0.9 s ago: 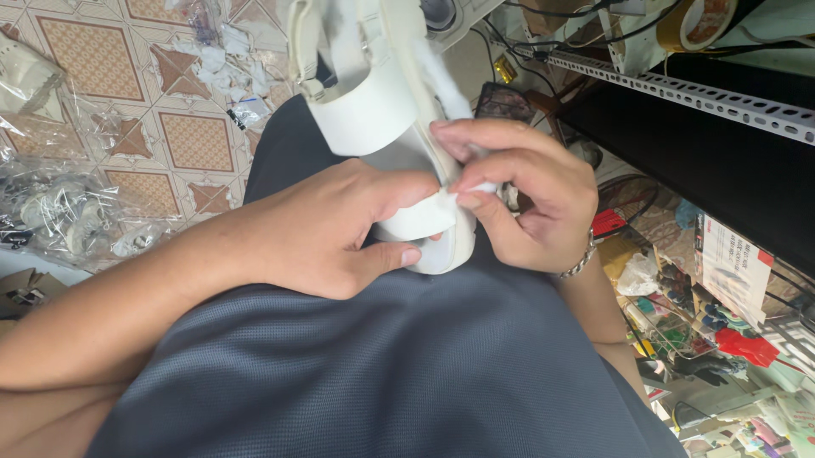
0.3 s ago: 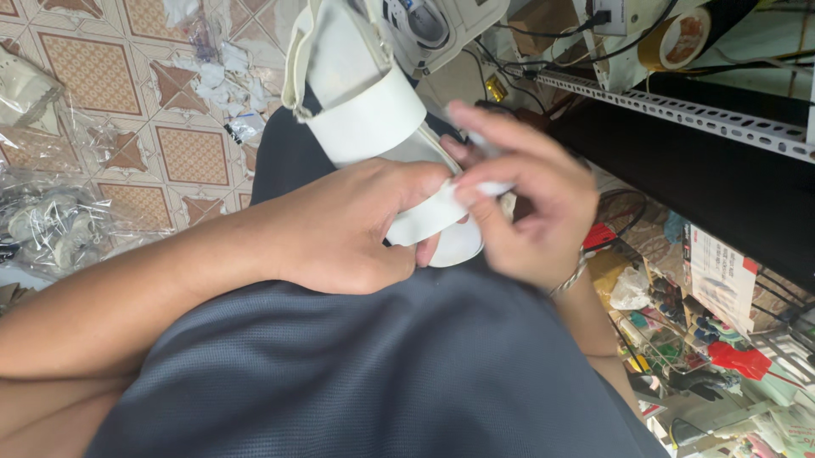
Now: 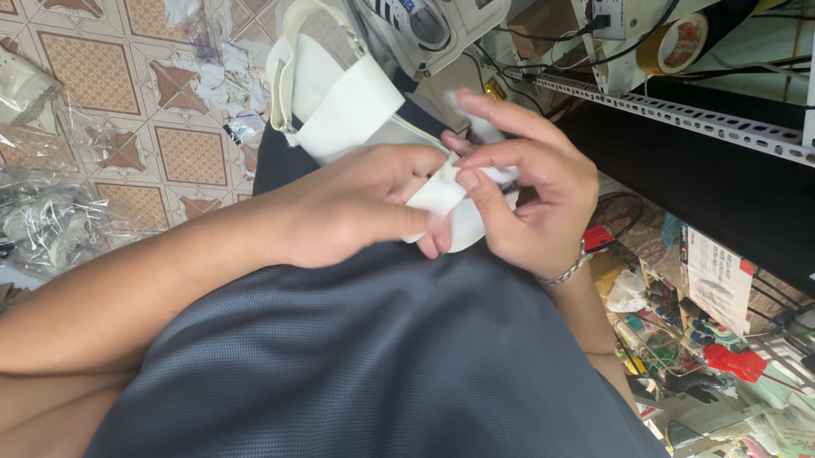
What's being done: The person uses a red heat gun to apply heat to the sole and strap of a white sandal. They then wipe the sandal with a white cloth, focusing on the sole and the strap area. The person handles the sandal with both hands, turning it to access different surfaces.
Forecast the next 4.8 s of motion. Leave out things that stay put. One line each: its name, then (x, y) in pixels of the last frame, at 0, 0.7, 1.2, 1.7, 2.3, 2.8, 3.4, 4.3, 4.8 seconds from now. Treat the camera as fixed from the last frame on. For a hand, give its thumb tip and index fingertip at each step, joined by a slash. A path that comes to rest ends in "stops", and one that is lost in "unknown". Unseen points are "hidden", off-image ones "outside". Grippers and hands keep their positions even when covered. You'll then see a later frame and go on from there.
white platform sandal: (378, 130) (358, 122) (379, 107) (369, 110) (376, 114) (383, 115) (376, 101) (402, 105) (403, 56)
small white cloth: (490, 159) (454, 162) (466, 123) (436, 162) (480, 131) (533, 99) (522, 105) (609, 82) (581, 10)
left hand: (435, 202)/(452, 216) (411, 109)/(440, 201) (392, 195)/(410, 142) (406, 199)/(402, 148) (410, 197)/(409, 142) (404, 205)/(411, 132) (436, 149)/(423, 112) (450, 147)/(424, 101) (401, 61)/outside
right hand: (447, 181)/(448, 172) (439, 172)/(442, 165) (450, 127)/(450, 119) (422, 159)/(423, 152) (458, 137)/(454, 128) (527, 103)/(530, 94) (473, 131)/(487, 125) (600, 87)/(608, 79) (578, 55)/(611, 18)

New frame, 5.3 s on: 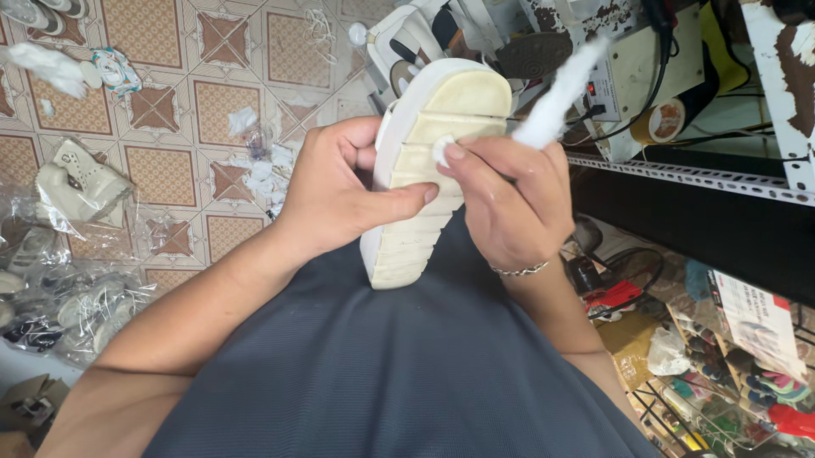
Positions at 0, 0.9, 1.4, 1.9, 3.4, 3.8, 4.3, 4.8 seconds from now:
white platform sandal: (430, 168) (403, 149) (372, 169) (406, 181) (463, 145) (376, 123) (341, 129) (379, 55)
small white cloth: (532, 127) hidden hidden (479, 131) hidden hidden hidden hidden
left hand: (426, 193)/(430, 151) (343, 136)/(360, 126) (386, 174)/(351, 46) (390, 127)/(389, 37) (436, 81)/(469, 48) (361, 61)/(367, 33) (336, 59)/(367, 39) outside
right hand: (454, 154)/(462, 149) (421, 151)/(388, 134) (400, 157)/(366, 147) (485, 141)/(486, 124) (487, 190)/(489, 119) (409, 170)/(408, 96) (377, 131)/(312, 85) (357, 66)/(404, 38)

